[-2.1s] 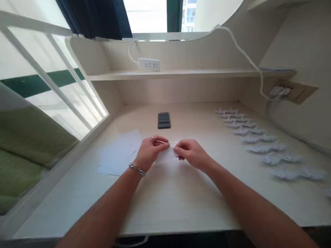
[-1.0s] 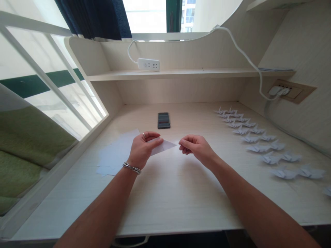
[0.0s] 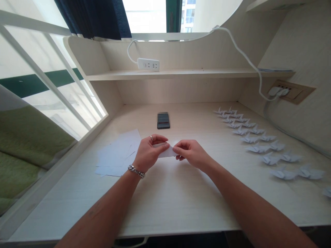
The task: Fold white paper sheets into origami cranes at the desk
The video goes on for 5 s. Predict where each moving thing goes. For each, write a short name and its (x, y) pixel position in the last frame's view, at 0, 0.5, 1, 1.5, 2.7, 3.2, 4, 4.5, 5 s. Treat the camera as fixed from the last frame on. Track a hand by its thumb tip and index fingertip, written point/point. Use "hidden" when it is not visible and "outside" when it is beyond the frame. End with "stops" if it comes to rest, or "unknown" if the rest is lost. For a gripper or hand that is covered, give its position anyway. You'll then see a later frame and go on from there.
folded white paper: (168, 150) (170, 154) (160, 145) (168, 154) (171, 160) (168, 158) (169, 138) (176, 143) (174, 150)
left hand: (170, 145)/(167, 141) (173, 147)/(169, 143) (161, 138)/(154, 135) (170, 147)/(169, 145) (173, 150)/(172, 154) (170, 147)/(168, 154) (174, 146)/(170, 142) (176, 151)/(175, 140) (173, 146)/(172, 147)
right hand: (173, 148)/(174, 152) (173, 150)/(173, 153) (179, 151)/(179, 153) (176, 146)/(176, 150) (178, 153)/(175, 156) (175, 152)/(175, 155) (176, 141)/(177, 145) (178, 140)/(179, 145) (177, 143)/(178, 146)

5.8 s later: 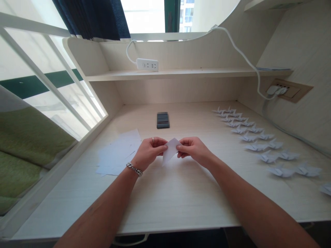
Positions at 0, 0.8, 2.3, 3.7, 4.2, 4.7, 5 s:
left hand: (170, 147)/(169, 145) (169, 148)/(170, 146) (171, 146)/(169, 141) (173, 147)/(171, 143) (171, 145)/(170, 148) (176, 152)/(171, 147) (174, 151)/(171, 148)

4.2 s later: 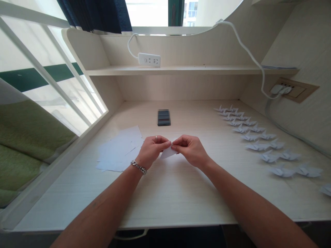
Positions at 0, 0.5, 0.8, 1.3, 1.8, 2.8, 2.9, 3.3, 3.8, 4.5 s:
folded white paper: (168, 151) (170, 145) (168, 145) (166, 141) (168, 142) (170, 145) (170, 146) (168, 150) (168, 149) (163, 143)
left hand: (172, 143)/(171, 146) (177, 149)/(172, 144) (175, 148)/(172, 145) (171, 143)/(167, 140) (174, 146)/(170, 144) (176, 153)/(174, 145) (176, 151)/(174, 146) (173, 141)/(171, 147) (173, 141)/(171, 145) (165, 135)/(161, 137)
right hand: (171, 147)/(173, 146) (172, 145)/(174, 144) (172, 144)/(174, 144) (177, 140)/(177, 139) (174, 143)/(174, 145) (173, 144)/(176, 149) (173, 145)/(176, 149) (171, 146)/(175, 150) (173, 145)/(174, 148) (178, 146)/(179, 149)

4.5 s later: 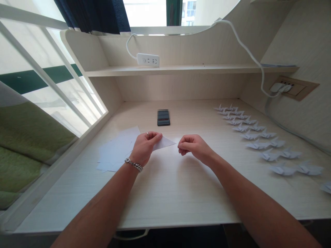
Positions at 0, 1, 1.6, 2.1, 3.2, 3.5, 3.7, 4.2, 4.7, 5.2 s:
folded white paper: (163, 143) (165, 143) (168, 144) (168, 145) (170, 146) (173, 156) (176, 153) stops
left hand: (164, 135)/(161, 137) (167, 135)/(164, 138) (172, 140)/(167, 139) (171, 139)/(167, 140) (171, 138)/(169, 142) (173, 148)/(174, 152) (172, 148)/(172, 151) (172, 147)/(172, 152) (172, 150)/(175, 147) (175, 150)/(174, 149)
right hand: (179, 146)/(180, 149) (174, 146)/(176, 148) (175, 140)/(177, 150) (175, 143)/(178, 150) (176, 139)/(177, 143) (175, 144)/(177, 148) (179, 141)/(181, 145) (180, 141)/(181, 144) (180, 140)/(181, 144) (180, 133)/(182, 141)

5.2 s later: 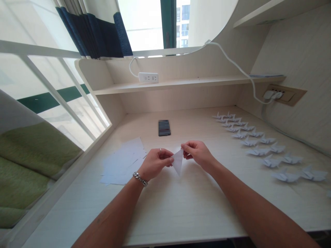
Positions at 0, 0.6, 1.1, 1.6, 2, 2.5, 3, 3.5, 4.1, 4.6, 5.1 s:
folded white paper: (177, 161) (173, 150) (169, 148) (169, 148) (170, 149) (172, 149) (178, 151) (181, 152) (176, 157) (180, 157) (179, 157)
left hand: (176, 159)/(176, 158) (177, 155)/(173, 159) (173, 149)/(172, 148) (172, 147)/(171, 142) (172, 147)/(172, 143) (176, 150)/(177, 149) (180, 155)/(178, 144) (182, 157)/(182, 145) (176, 150)/(175, 152) (176, 152)/(175, 149) (175, 152)/(173, 152)
right hand: (181, 143)/(183, 151) (175, 150)/(176, 153) (173, 153)/(171, 154) (174, 152)/(172, 150) (174, 151)/(172, 151) (175, 154)/(172, 149) (180, 153)/(177, 152) (182, 152)/(178, 151) (181, 154)/(176, 147) (179, 154)/(175, 150) (178, 155)/(175, 153)

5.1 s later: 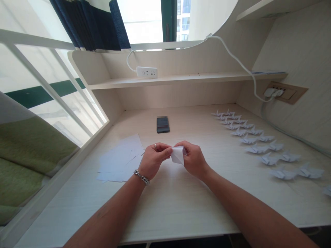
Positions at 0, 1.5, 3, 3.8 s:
folded white paper: (177, 155) (172, 144) (172, 153) (173, 152)
left hand: (173, 149)/(171, 150) (170, 143)/(167, 148) (175, 151)/(174, 148) (177, 152)/(173, 145)
right hand: (176, 153)/(174, 150) (175, 145)/(177, 139) (175, 148)/(174, 143) (175, 146)/(176, 143)

